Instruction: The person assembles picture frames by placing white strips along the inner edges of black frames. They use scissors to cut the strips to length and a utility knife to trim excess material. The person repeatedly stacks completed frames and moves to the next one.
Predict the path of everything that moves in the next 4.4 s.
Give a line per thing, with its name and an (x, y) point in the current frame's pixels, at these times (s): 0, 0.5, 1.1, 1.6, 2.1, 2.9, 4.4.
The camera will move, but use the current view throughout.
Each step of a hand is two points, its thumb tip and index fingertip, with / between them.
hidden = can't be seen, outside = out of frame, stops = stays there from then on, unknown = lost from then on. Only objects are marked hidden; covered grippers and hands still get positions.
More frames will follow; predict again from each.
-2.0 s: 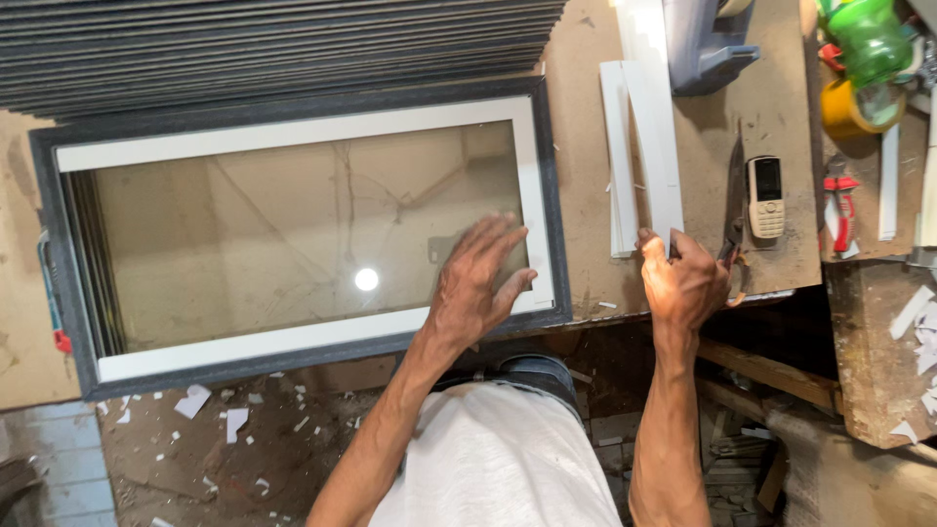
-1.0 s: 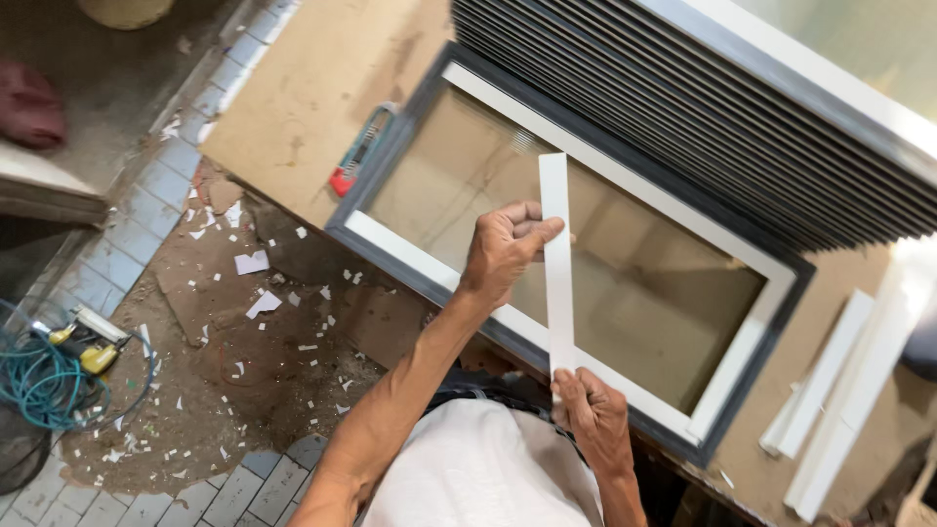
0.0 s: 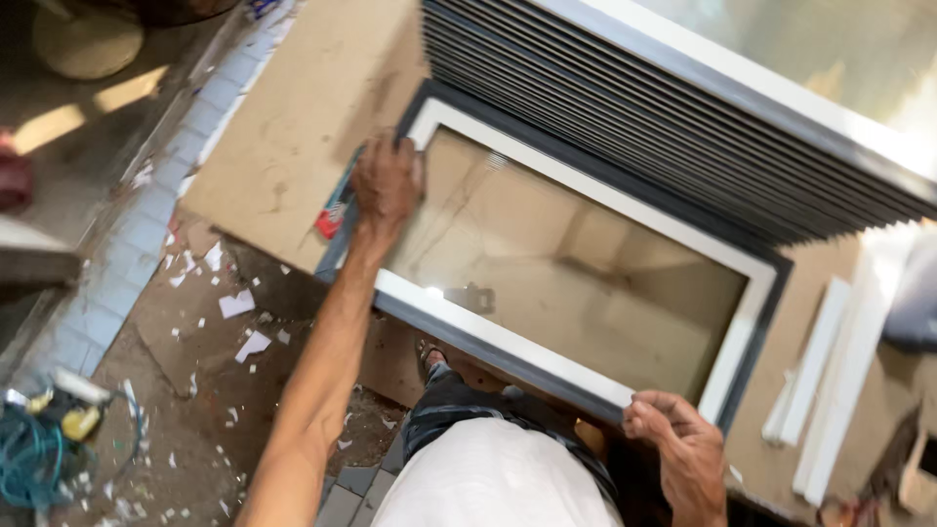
blue-gray tape dispenser: (915, 296) (915, 296) (915, 296) (917, 367) (911, 377) stops
left hand: (413, 157)/(402, 154) (551, 231)/(548, 217) (740, 403)/(754, 387) (749, 338)/(765, 326) (816, 422)/(831, 414) (817, 446)/(834, 437) (757, 333)/(771, 293)
right hand: (639, 402)/(636, 396) outside outside outside outside outside (872, 332)/(875, 320)

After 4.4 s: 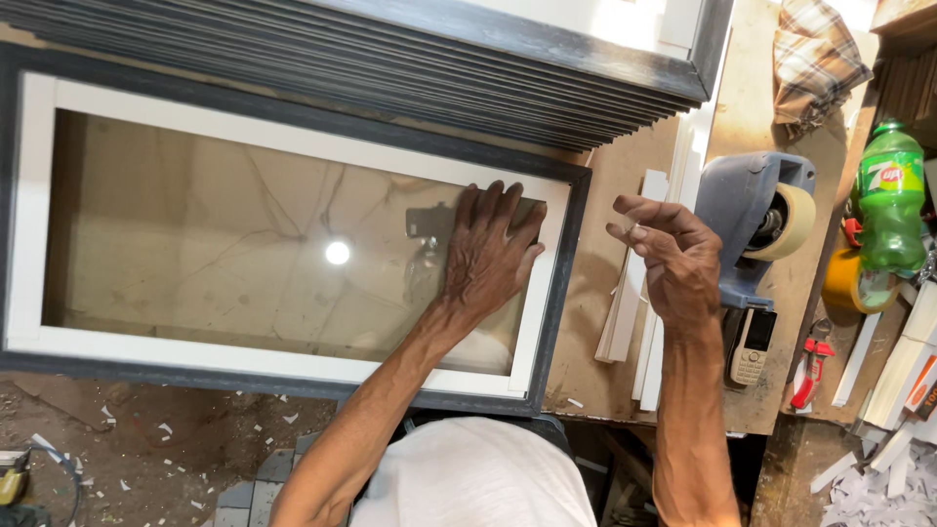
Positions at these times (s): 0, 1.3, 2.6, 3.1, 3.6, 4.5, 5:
left hand: (542, 255)/(541, 209) (542, 258)/(528, 197) (546, 280)/(561, 196) (551, 281)/(564, 173) (551, 275)/(561, 173) (664, 458)/(671, 433) (598, 471)/(590, 456)
right hand: (639, 231)/(639, 216) (587, 200)/(562, 173) (749, 405)/(777, 370) (781, 305)/(763, 298) (754, 319)/(752, 318) (679, 481)/(658, 430) (604, 497)/(620, 442)

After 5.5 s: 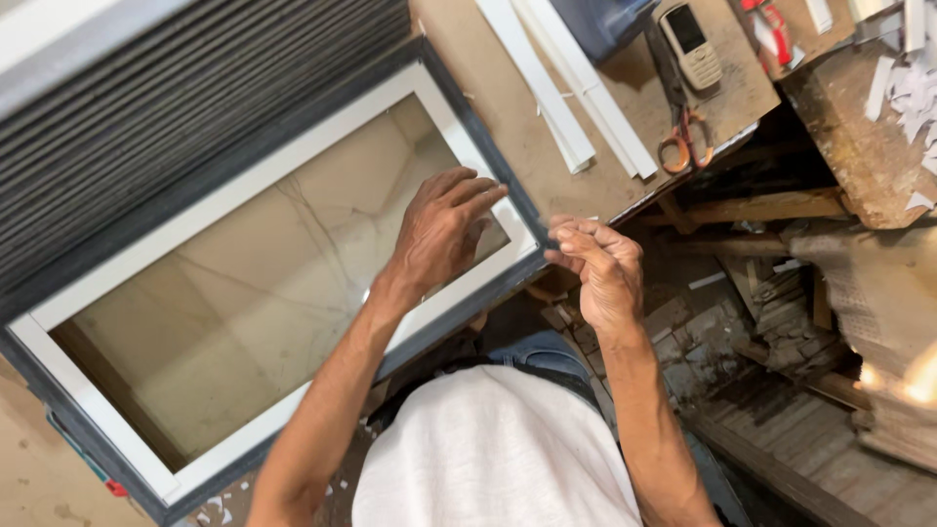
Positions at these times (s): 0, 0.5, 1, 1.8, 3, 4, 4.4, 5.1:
left hand: (480, 227)/(502, 190) (481, 275)/(503, 244) (481, 273)/(510, 228) (499, 257)/(502, 248) (543, 237)/(509, 199) (535, 220)/(518, 196) (434, 191)/(409, 179) (3, 426)/outside
right hand: (568, 237)/(560, 228) (535, 293)/(524, 275) (533, 288)/(519, 272) (640, 279)/(629, 264) (629, 4)/(627, 8) (661, 48)/(642, 46) (492, 158)/(450, 166) (120, 387)/(80, 343)

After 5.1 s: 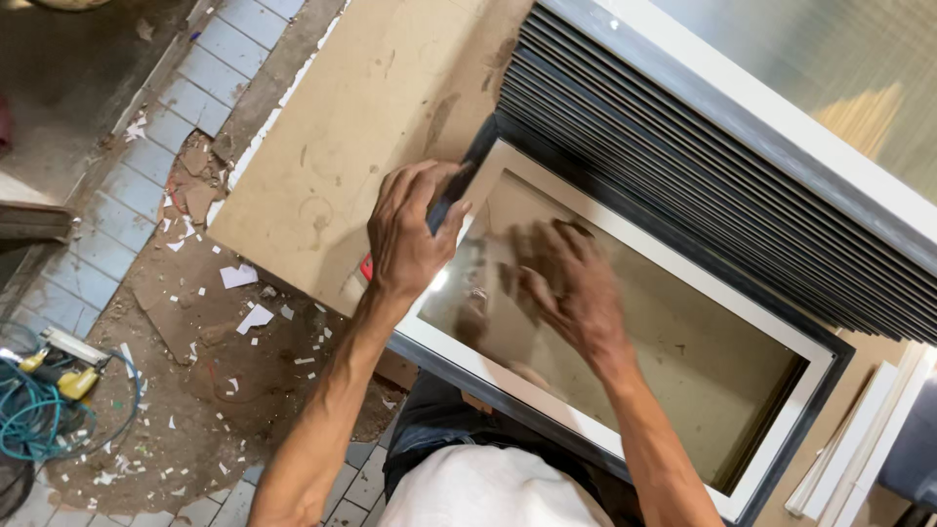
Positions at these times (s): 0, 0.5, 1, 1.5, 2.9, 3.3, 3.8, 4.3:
left hand: (467, 203)/(451, 166) (479, 186)/(471, 126) (499, 165)/(495, 137) (508, 139)/(514, 142) (511, 166)/(527, 148) (518, 176)/(531, 143) (532, 170)/(542, 117) (529, 201)/(532, 171)
right hand: (522, 274)/(543, 221) (461, 245)/(476, 189) (463, 251)/(484, 200) (466, 247)/(483, 198) (467, 248)/(487, 203) (470, 246)/(493, 202) (478, 246)/(502, 188) outside

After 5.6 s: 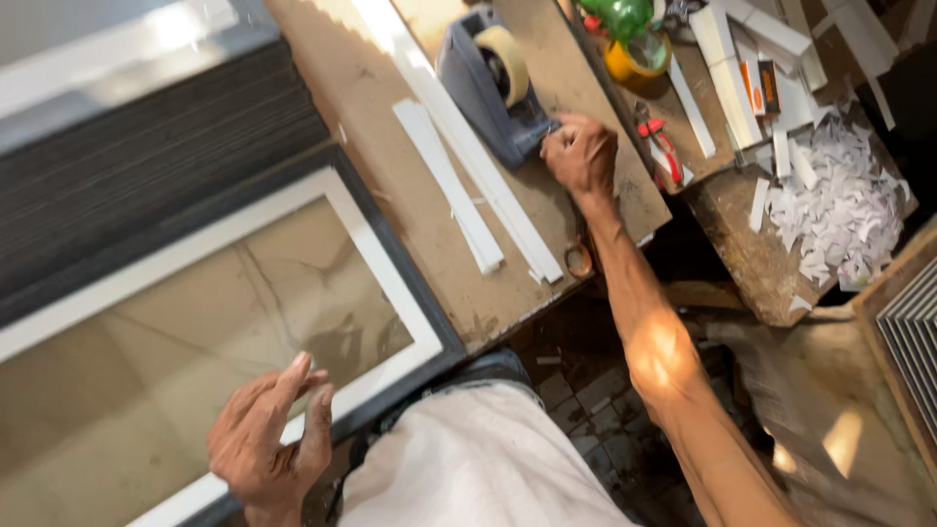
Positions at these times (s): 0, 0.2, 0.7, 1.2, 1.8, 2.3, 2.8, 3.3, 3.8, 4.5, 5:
piece of clear tape: hidden (563, 138) (448, 217) outside outside outside outside outside outside hidden hidden
left hand: (321, 380)/(299, 358) (346, 395)/(325, 370) (350, 402)/(338, 374) outside/(135, 514) outside outside outside outside outside outside outside
right hand: (560, 138)/(562, 149) (573, 142)/(574, 155) (509, 209)/(475, 205) (113, 512)/outside outside outside outside outside outside outside outside

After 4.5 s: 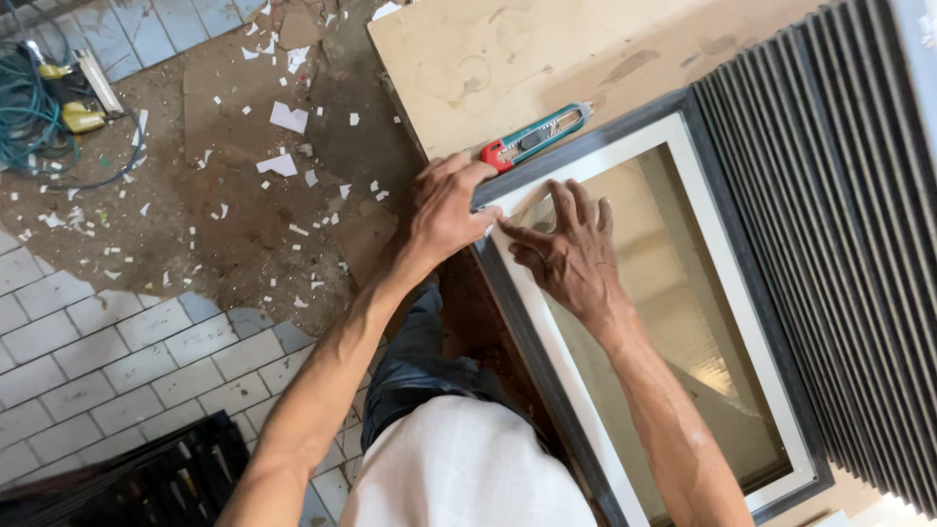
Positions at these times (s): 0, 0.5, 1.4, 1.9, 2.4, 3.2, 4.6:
short white strip: (586, 165) (586, 165) (586, 165) (586, 165) (612, 100) outside hidden
black picture frame with glass: (647, 337) (647, 337) (647, 337) (647, 337) (685, 322) outside outside
left hand: (491, 205)/(486, 172) (506, 211)/(506, 177) (503, 210)/(506, 180) (531, 207)/(536, 174) (603, 165)/(610, 132) outside unknown
right hand: (511, 255)/(501, 222) (506, 236)/(519, 221) (490, 246)/(527, 192) (511, 250)/(593, 204) outside outside outside

